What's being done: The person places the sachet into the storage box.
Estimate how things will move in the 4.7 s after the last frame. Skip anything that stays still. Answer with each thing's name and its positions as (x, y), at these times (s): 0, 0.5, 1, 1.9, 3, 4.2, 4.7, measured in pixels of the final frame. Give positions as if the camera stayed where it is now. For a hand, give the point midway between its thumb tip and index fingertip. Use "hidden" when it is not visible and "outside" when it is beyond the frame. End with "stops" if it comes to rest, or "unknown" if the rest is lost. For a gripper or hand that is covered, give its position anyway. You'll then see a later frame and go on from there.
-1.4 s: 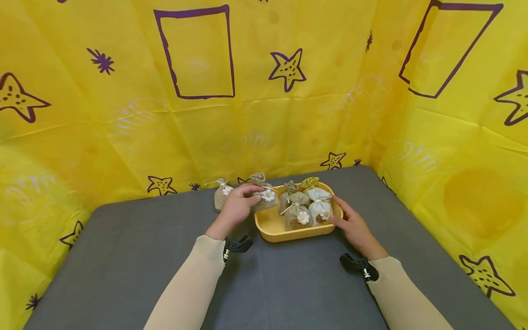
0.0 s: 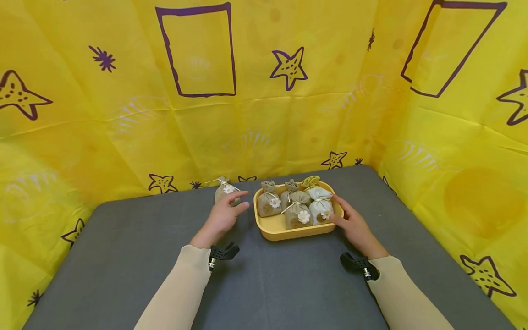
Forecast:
burlap sachet with white flower: (226, 192) (226, 192) (226, 192) (230, 197) (237, 225) (263, 206) (272, 211)
left hand: (244, 199) (188, 207) (189, 205) (222, 195) (238, 222) (258, 202) (269, 205)

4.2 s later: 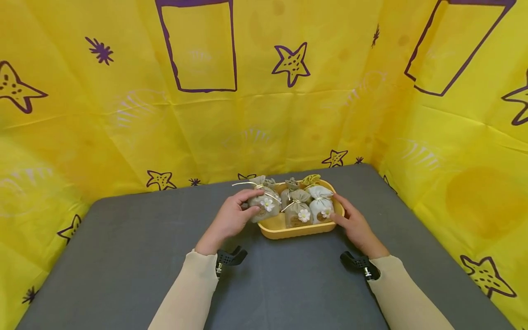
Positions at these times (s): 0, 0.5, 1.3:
burlap sachet with white flower: (264, 204) (273, 210) (274, 214)
left hand: (259, 200) (269, 204) (269, 209)

